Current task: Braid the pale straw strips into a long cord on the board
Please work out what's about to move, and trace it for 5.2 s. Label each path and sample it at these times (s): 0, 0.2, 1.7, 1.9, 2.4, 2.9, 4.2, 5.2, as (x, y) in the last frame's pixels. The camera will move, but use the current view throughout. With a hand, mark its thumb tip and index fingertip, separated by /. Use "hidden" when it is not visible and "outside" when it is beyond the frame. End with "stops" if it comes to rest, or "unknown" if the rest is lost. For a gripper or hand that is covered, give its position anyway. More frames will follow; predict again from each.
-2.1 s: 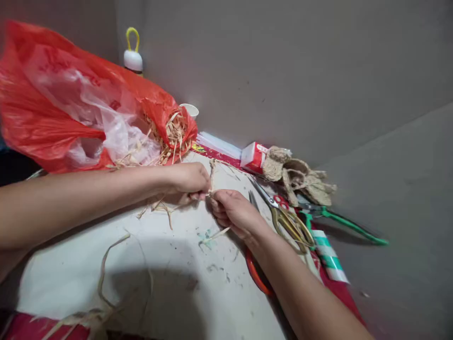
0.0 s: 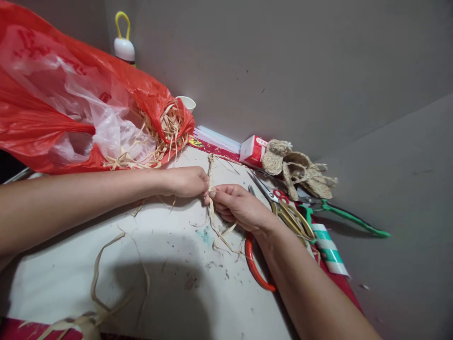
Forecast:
braided straw cord: (210, 187) (210, 188) (212, 186) (212, 186) (211, 187) (212, 186) (211, 177) (211, 184)
left hand: (209, 192)/(207, 203) (213, 193)/(209, 202) (212, 189)/(208, 194) (212, 190)/(206, 192) (207, 191)/(203, 198) (212, 192)/(206, 195) (216, 188)/(211, 197) (212, 190)/(210, 199)
right hand: (207, 192)/(210, 203) (206, 194)/(211, 204) (213, 190)/(218, 198) (214, 192)/(217, 198) (211, 192)/(217, 201) (212, 195)/(212, 211) (212, 183)/(217, 201) (210, 188)/(213, 200)

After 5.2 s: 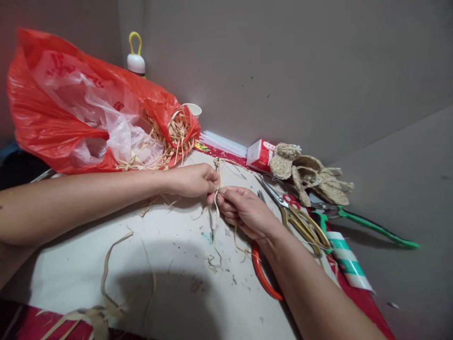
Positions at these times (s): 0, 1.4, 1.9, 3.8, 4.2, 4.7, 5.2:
thin pale straw strip: hidden hidden hidden hidden (178, 136) (196, 154) (178, 260)
left hand: (218, 192)/(216, 201) (216, 183)/(214, 190) (211, 191)/(209, 197) unknown

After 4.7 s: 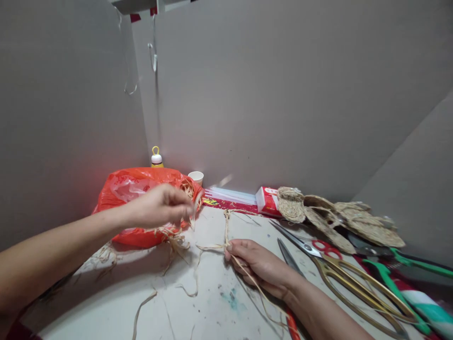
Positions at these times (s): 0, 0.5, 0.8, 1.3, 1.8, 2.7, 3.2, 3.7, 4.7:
thin pale straw strip: (194, 217) (196, 313) (196, 313) (196, 313) (196, 313) (196, 313) (196, 313) outside (221, 302)
pale straw strip: hidden hidden (189, 189) (177, 155) (206, 229) (200, 260) (191, 262) (199, 255) hidden
left hand: (194, 213)/(192, 220) (195, 190)/(192, 184) (192, 183)/(189, 187) (186, 149)/(184, 157) (208, 208)/(205, 219) (218, 249)/(212, 250) (205, 254)/(192, 300) (203, 311)/(208, 313) (230, 253)/(233, 256)

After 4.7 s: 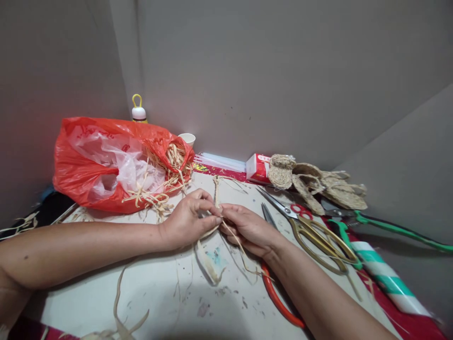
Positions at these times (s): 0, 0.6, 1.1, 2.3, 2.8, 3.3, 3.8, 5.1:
thin pale straw strip: (207, 264) (254, 249) stops
left hand: (219, 218)/(222, 220) (218, 209)/(217, 215) (216, 209)/(211, 211) (219, 214)/(208, 217) (215, 212)/(211, 216) (215, 214)/(210, 215) (212, 213)/(214, 214) (217, 212)/(212, 216)
right hand: (214, 209)/(222, 218) (211, 210)/(216, 220) (211, 212)/(209, 219) (210, 214)/(218, 224) (211, 212)/(218, 222) (211, 213)/(218, 222) (214, 213)/(218, 219) (212, 213)/(219, 223)

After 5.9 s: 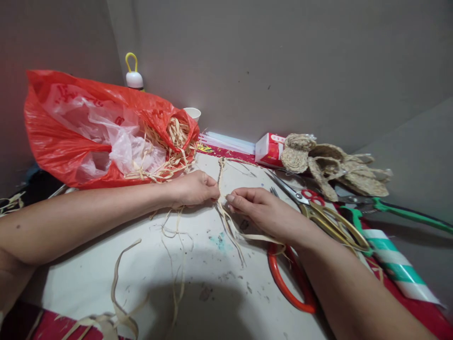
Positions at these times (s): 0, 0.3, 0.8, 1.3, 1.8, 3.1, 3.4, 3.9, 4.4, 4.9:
left hand: (219, 197)/(215, 201) (221, 197)/(216, 200) (225, 195)/(218, 198) (226, 194)/(218, 201) (224, 193)/(220, 200) (211, 195)/(213, 208) (216, 200)/(216, 211) (217, 206)/(218, 203) (221, 208)/(219, 212) (220, 199)/(218, 209)
right hand: (223, 199)/(233, 213) (215, 208)/(223, 225) (220, 208)/(218, 220) (218, 209)/(216, 217) (205, 243)/(226, 265) (215, 197)/(223, 209) (215, 197)/(233, 210) (214, 198)/(233, 212) (214, 196)/(230, 207) (216, 196)/(223, 208)

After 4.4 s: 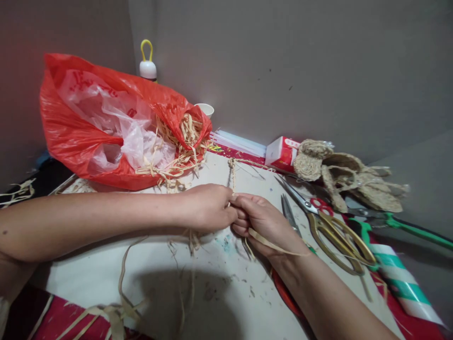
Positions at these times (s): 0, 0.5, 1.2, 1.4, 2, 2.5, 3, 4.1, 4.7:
left hand: (232, 210)/(229, 214) (232, 201)/(228, 211) (225, 201)/(226, 212) (229, 200)/(228, 212) (229, 202)/(225, 210) (237, 200)/(230, 203) (236, 197)/(234, 203) (238, 198)/(232, 210) (224, 200)/(222, 209)
right hand: (226, 198)/(241, 210) (228, 198)/(234, 210) (225, 203)/(229, 216) (226, 204)/(229, 218) (238, 208)/(242, 222) (229, 210)/(233, 227) (217, 232)/(214, 238) (227, 194)/(232, 214) (228, 205)/(238, 216)

